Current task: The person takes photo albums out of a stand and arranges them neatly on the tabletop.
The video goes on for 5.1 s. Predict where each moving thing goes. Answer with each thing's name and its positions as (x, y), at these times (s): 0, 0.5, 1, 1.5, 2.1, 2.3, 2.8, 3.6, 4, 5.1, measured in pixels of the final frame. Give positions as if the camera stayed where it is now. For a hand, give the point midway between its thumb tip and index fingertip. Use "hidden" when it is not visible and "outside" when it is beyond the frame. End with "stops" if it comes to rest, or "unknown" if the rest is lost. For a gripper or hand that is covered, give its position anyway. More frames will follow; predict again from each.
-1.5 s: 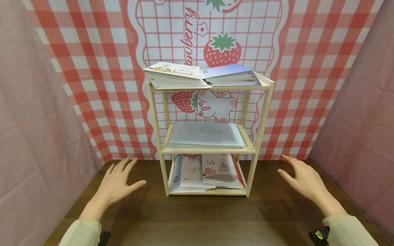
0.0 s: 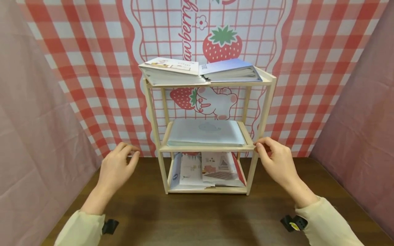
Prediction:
left hand: (143, 152) (147, 143) (149, 136) (153, 126) (151, 110) (152, 104) (158, 91) (159, 91) (156, 92) (149, 96)
right hand: (258, 144) (243, 132) (235, 121) (228, 113) (224, 100) (223, 94) (219, 88) (215, 86) stops

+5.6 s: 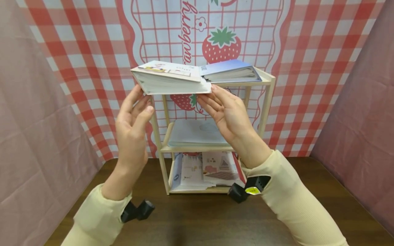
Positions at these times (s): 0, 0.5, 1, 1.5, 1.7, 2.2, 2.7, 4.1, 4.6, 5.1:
white photo album with room illustration: (171, 76) (171, 78) (171, 79) (169, 81) (169, 81) (168, 84) (168, 87) (167, 95) (168, 100) (168, 104)
left hand: (149, 97) (143, 96) (146, 97) (145, 99) (143, 101) (137, 98) (133, 103) (123, 111) (131, 110) (134, 116)
right hand: (212, 85) (214, 87) (214, 88) (215, 91) (214, 92) (214, 95) (214, 100) (213, 112) (212, 120) (211, 126)

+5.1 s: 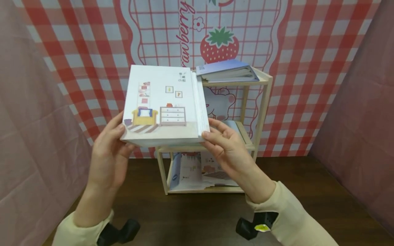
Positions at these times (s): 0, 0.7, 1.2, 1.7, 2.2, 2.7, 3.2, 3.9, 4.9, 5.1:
white photo album with room illustration: (166, 104) (166, 110) (167, 112) (165, 119) (164, 122) (163, 126) (157, 135) (150, 145) (143, 159) (141, 161)
left hand: (132, 117) (140, 122) (144, 126) (147, 130) (150, 133) (150, 137) (147, 144) (141, 152) (133, 163) (132, 165)
right hand: (209, 126) (206, 132) (205, 134) (204, 136) (204, 138) (202, 141) (197, 147) (190, 155) (179, 167) (178, 169)

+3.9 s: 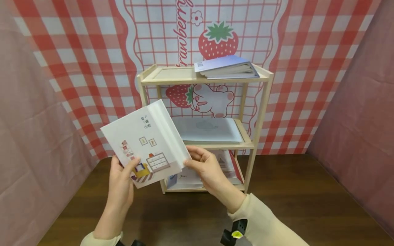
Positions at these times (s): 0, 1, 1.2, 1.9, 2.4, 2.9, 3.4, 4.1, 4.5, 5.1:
white photo album with room illustration: (146, 143) (139, 158) (137, 161) (134, 166) (131, 170) (130, 175) (130, 178) (131, 180) (131, 183) (133, 185)
left hand: (137, 151) (129, 163) (128, 164) (125, 169) (123, 173) (122, 177) (121, 182) (120, 186) stops
right hand: (187, 154) (177, 167) (175, 168) (171, 175) (167, 179) (166, 184) (165, 188) (164, 192) (163, 195) (161, 201)

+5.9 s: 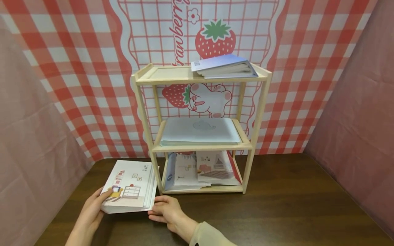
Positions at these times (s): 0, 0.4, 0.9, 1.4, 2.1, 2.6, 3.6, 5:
white photo album with room illustration: (130, 186) (133, 186) (135, 187) (136, 188) (137, 181) (137, 181) (143, 173) (138, 182)
right hand: (156, 203) (155, 205) (154, 206) (156, 205) (158, 202) (159, 200) (162, 195) (167, 192)

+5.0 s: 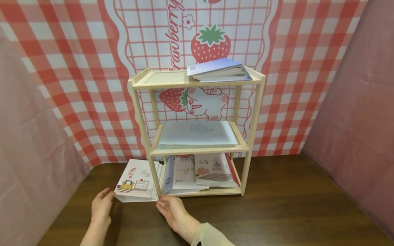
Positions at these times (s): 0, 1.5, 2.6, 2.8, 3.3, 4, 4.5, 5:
left hand: (118, 188) (128, 156) (146, 146) (151, 143) (164, 135) (178, 117) (183, 100) (190, 85)
right hand: (165, 196) (198, 161) (224, 136) (229, 131) (245, 117) (254, 94) (256, 87) (254, 84)

